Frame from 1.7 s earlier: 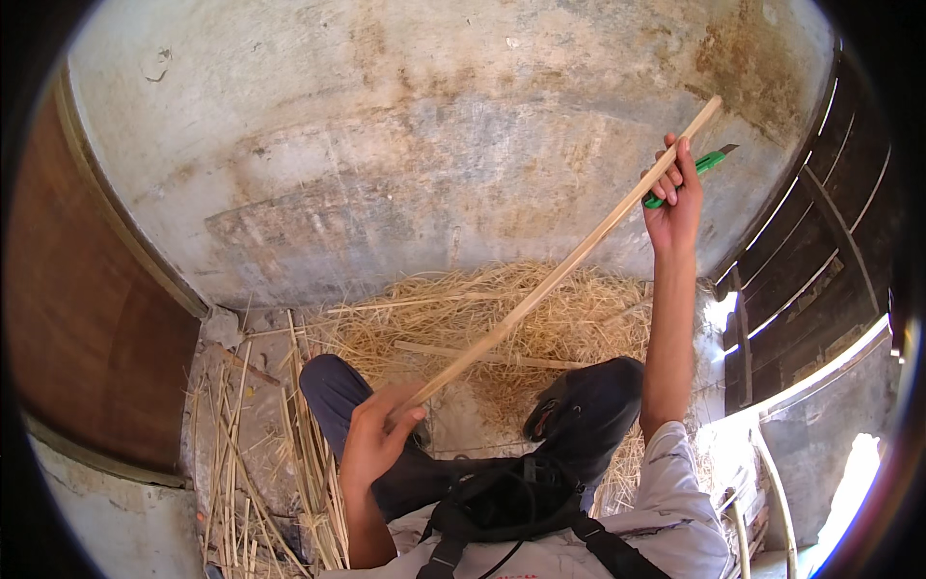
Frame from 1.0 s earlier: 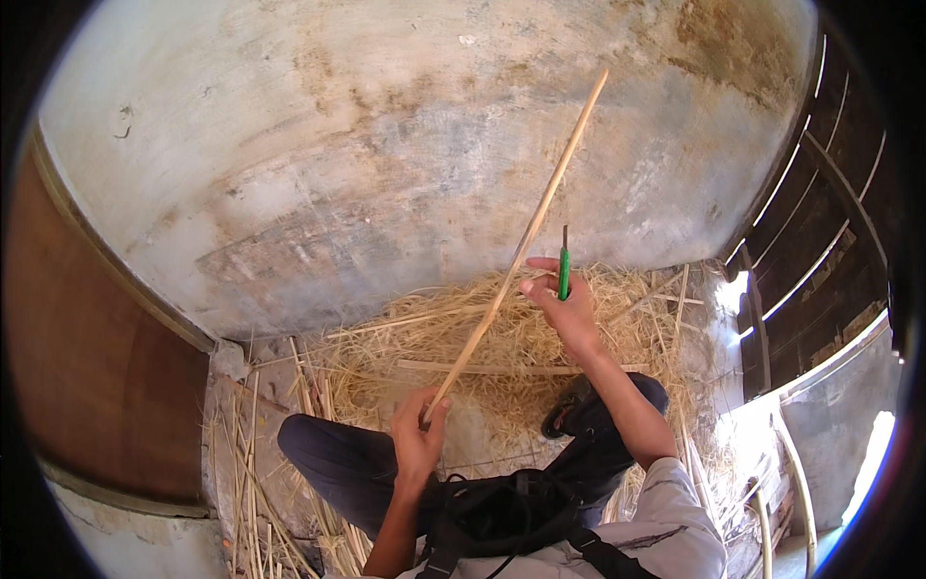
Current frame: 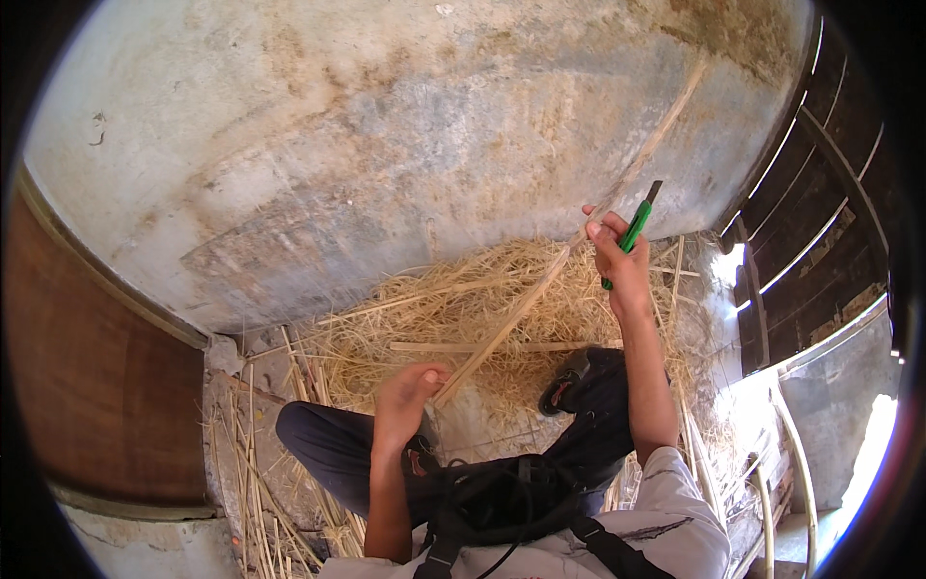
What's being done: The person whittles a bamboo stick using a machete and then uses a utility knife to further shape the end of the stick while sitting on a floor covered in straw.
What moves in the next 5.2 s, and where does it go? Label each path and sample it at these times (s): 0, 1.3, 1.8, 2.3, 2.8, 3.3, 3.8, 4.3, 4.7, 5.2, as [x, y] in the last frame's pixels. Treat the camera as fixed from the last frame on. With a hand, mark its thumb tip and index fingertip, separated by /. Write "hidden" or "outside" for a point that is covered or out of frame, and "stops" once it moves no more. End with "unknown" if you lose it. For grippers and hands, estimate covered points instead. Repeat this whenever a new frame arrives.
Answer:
long thin bamboo stick: [582, 234] [614, 229] [614, 230] [611, 232] [612, 218] [597, 199] [569, 168] [558, 182] [534, 188] [511, 189]
green utility knife: [632, 233] [658, 232] [657, 234] [656, 233] [649, 236] [620, 244] [588, 267] [576, 275] [576, 280] [529, 295]
left hand: [432, 373]/[440, 368] [487, 384]/[496, 369] [481, 378]/[483, 378] [473, 370]/[482, 373] [487, 391]/[488, 378] [495, 375]/[471, 335] [489, 340]/[501, 327] [494, 348]/[504, 330] [474, 352]/[483, 334] [456, 350]/[454, 327]
right hand: [590, 225]/[587, 212] [627, 214]/[619, 196] [624, 217]/[617, 199] [622, 216]/[616, 198] [610, 220]/[608, 205] [566, 243]/[577, 234] [529, 278]/[530, 259] [520, 287]/[523, 271] [540, 283]/[533, 261] [532, 307]/[539, 293]

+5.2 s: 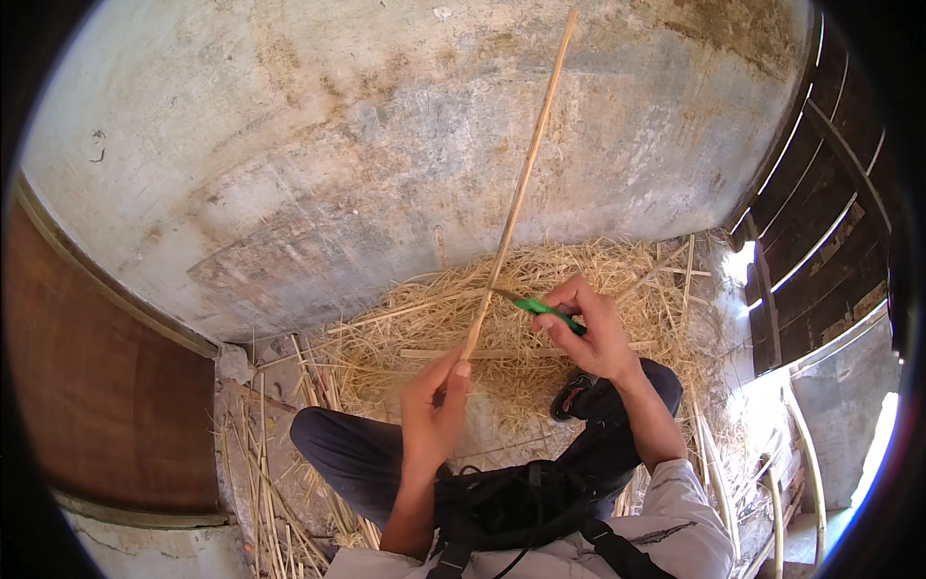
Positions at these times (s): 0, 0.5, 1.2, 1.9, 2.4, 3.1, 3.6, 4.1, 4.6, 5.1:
long thin bamboo stick: [518, 200] [518, 199] [524, 217] [519, 259] [539, 273] [532, 284] [501, 268] [502, 269] [509, 303] [522, 308]
green utility knife: [538, 308] [517, 332] [532, 313] [550, 287] [581, 281] [551, 293] [499, 358] [506, 346] [596, 254] [560, 289]
left hand: [465, 366]/[463, 341] [462, 369]/[458, 343] [471, 377]/[464, 347] [467, 397]/[457, 373] [469, 408]/[458, 384] [469, 389]/[467, 369] [452, 380]/[468, 372] [459, 381]/[471, 370] [458, 415]/[468, 405] [465, 412]/[454, 397]
right hand: [542, 321]/[548, 306] [517, 347]/[519, 317] [531, 327]/[535, 297] [544, 298]/[551, 279] [539, 291]/[538, 290] [539, 306]/[543, 298] [491, 373]/[499, 344] [502, 359]/[509, 333] [582, 267]/[583, 259] [521, 303]/[523, 311]

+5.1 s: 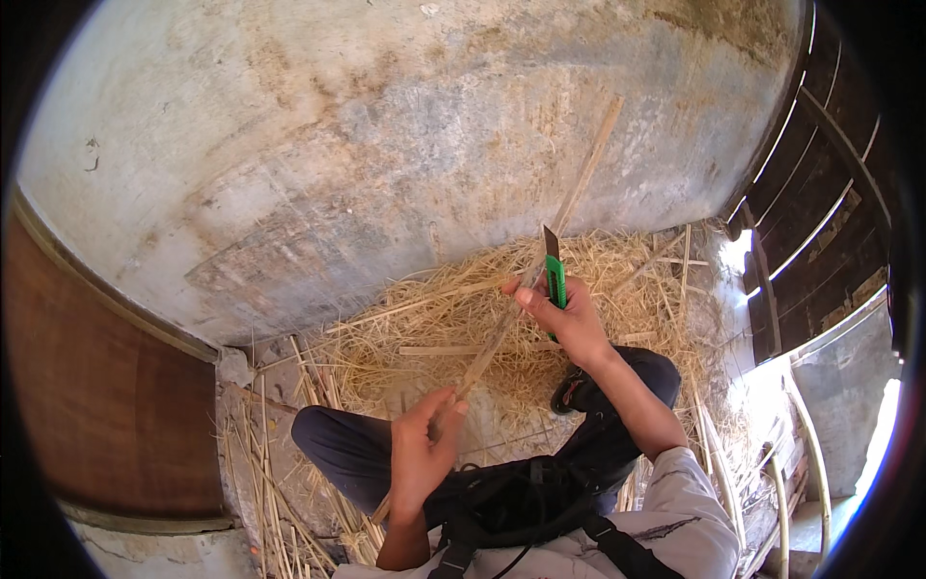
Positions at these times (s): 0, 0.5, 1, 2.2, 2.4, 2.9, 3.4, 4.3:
long thin bamboo stick: [518, 301] [507, 300] [488, 290] [481, 303] [480, 304] [471, 312] [466, 316] [494, 241]
green utility knife: [556, 281] [544, 287] [506, 343] [502, 345] [499, 341] [509, 320] [516, 304] [519, 315]
left hand: [463, 407]/[453, 392] [468, 380]/[452, 361] [461, 380]/[452, 359] [452, 389]/[452, 375] [454, 388]/[448, 372] [448, 389]/[439, 373] [443, 395]/[434, 379] [462, 379]/[466, 373]
right hand: [517, 296]/[519, 304] [527, 307]/[525, 300] [495, 360]/[502, 329] [492, 361]/[497, 334] [495, 353]/[501, 328] [501, 328]/[508, 308] [505, 313]/[513, 295] [504, 327]/[510, 307]

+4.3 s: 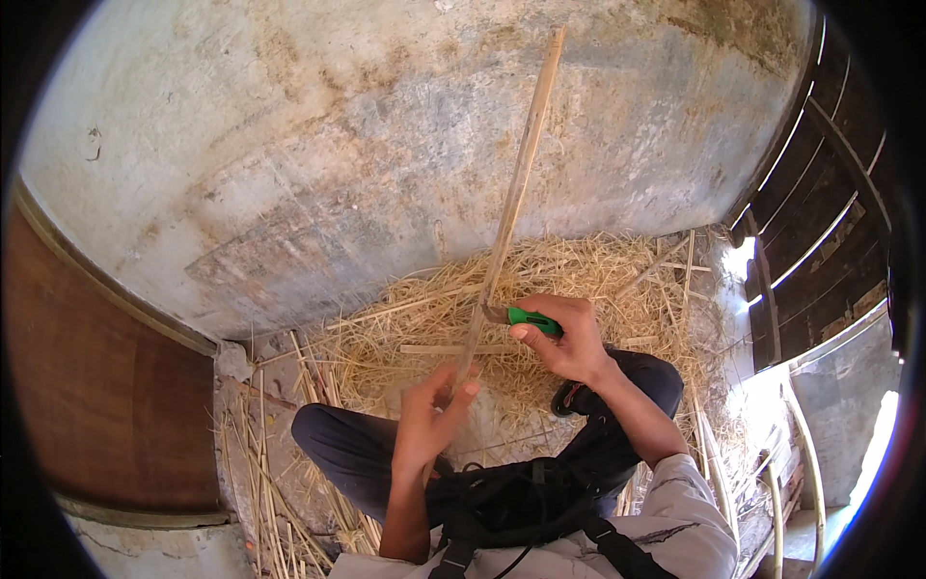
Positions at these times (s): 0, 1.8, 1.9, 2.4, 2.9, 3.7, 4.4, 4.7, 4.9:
long thin bamboo stick: [502, 243] [460, 282] [474, 282] [498, 284] [487, 318] [498, 339] [449, 279] [498, 281] [526, 306]
green utility knife: [527, 318] [545, 289] [520, 324] [517, 330] [623, 223] [558, 287] [582, 266] [590, 270] [574, 282]
left hand: [466, 382]/[470, 376] [429, 387]/[433, 416] [440, 387]/[441, 417] [459, 397]/[450, 419] [452, 420]/[450, 441] [463, 408]/[451, 419] [415, 402]/[416, 425] [437, 412]/[439, 439] [453, 424]/[447, 445]
right hand: [512, 330]/[517, 310] [531, 300]/[537, 285] [508, 335]/[514, 315] [504, 341]/[515, 320] [609, 231]/[607, 230] [521, 306]/[524, 310] [566, 269]/[567, 259] [553, 276]/[543, 259] [534, 291]/[526, 281]

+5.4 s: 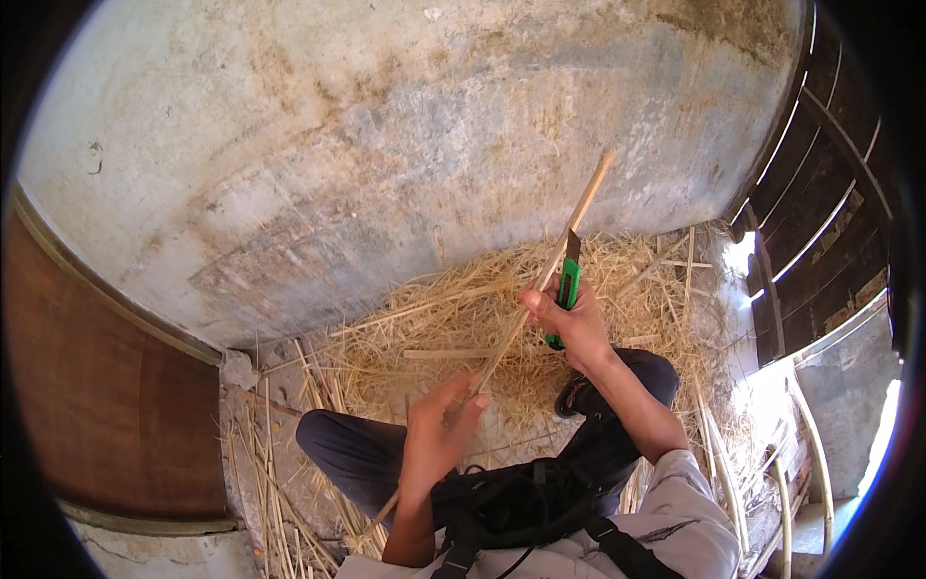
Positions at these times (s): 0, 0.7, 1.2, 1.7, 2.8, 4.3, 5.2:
long thin bamboo stick: [505, 343] [474, 335] [474, 344] [479, 381] [470, 362] [471, 369] [476, 394]
green utility knife: [566, 289] [505, 346] [501, 347] [578, 251] [509, 330] [534, 304] [587, 247]
left hand: [482, 404]/[474, 377] [455, 388]/[474, 384] [457, 391]/[466, 383] [463, 425]/[468, 422] [454, 408]/[463, 407] [454, 419]/[447, 404] [454, 449]/[449, 435]
right hand: [526, 296]/[525, 304] [499, 362]/[504, 336] [495, 361]/[503, 336] [566, 261]/[572, 252] [508, 335]/[515, 319] [527, 308]/[536, 290] [580, 245]/[577, 247]

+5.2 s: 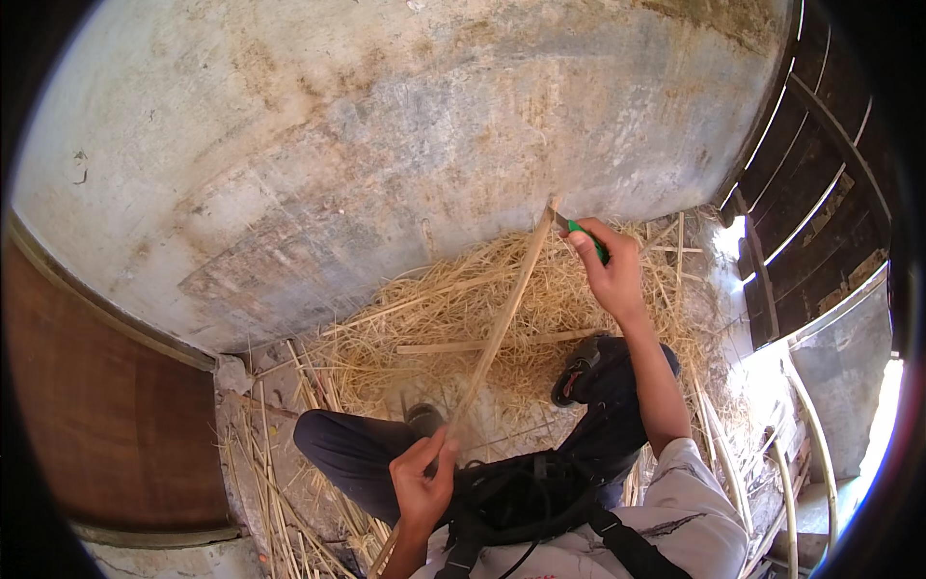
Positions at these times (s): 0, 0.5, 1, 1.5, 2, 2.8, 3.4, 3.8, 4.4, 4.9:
long thin bamboo stick: [473, 386] [476, 386] [449, 395] [468, 374] [475, 384] [458, 361] [456, 363] [446, 372] [454, 397] [452, 400]
green utility knife: [580, 233] [583, 233] [647, 194] [565, 240] [578, 252] [496, 354] [491, 348] [503, 312] [544, 253] [542, 251]
left hand: [454, 444]/[448, 429] [450, 440]/[448, 426] [435, 448]/[431, 433] [445, 438]/[431, 419] [462, 420]/[434, 381] [458, 388]/[443, 372] [455, 385]/[444, 370] [445, 395]/[436, 380] [450, 422]/[443, 405] [447, 426]/[443, 408]
right hand: [573, 232]/[570, 234] [570, 237]/[574, 230] [641, 194]/[637, 199] [534, 240]/[523, 243] [548, 243]/[532, 252] [486, 374]/[493, 347] [486, 355]/[493, 331] [493, 324]/[501, 304] [533, 257]/[541, 248] [533, 255]/[542, 243]

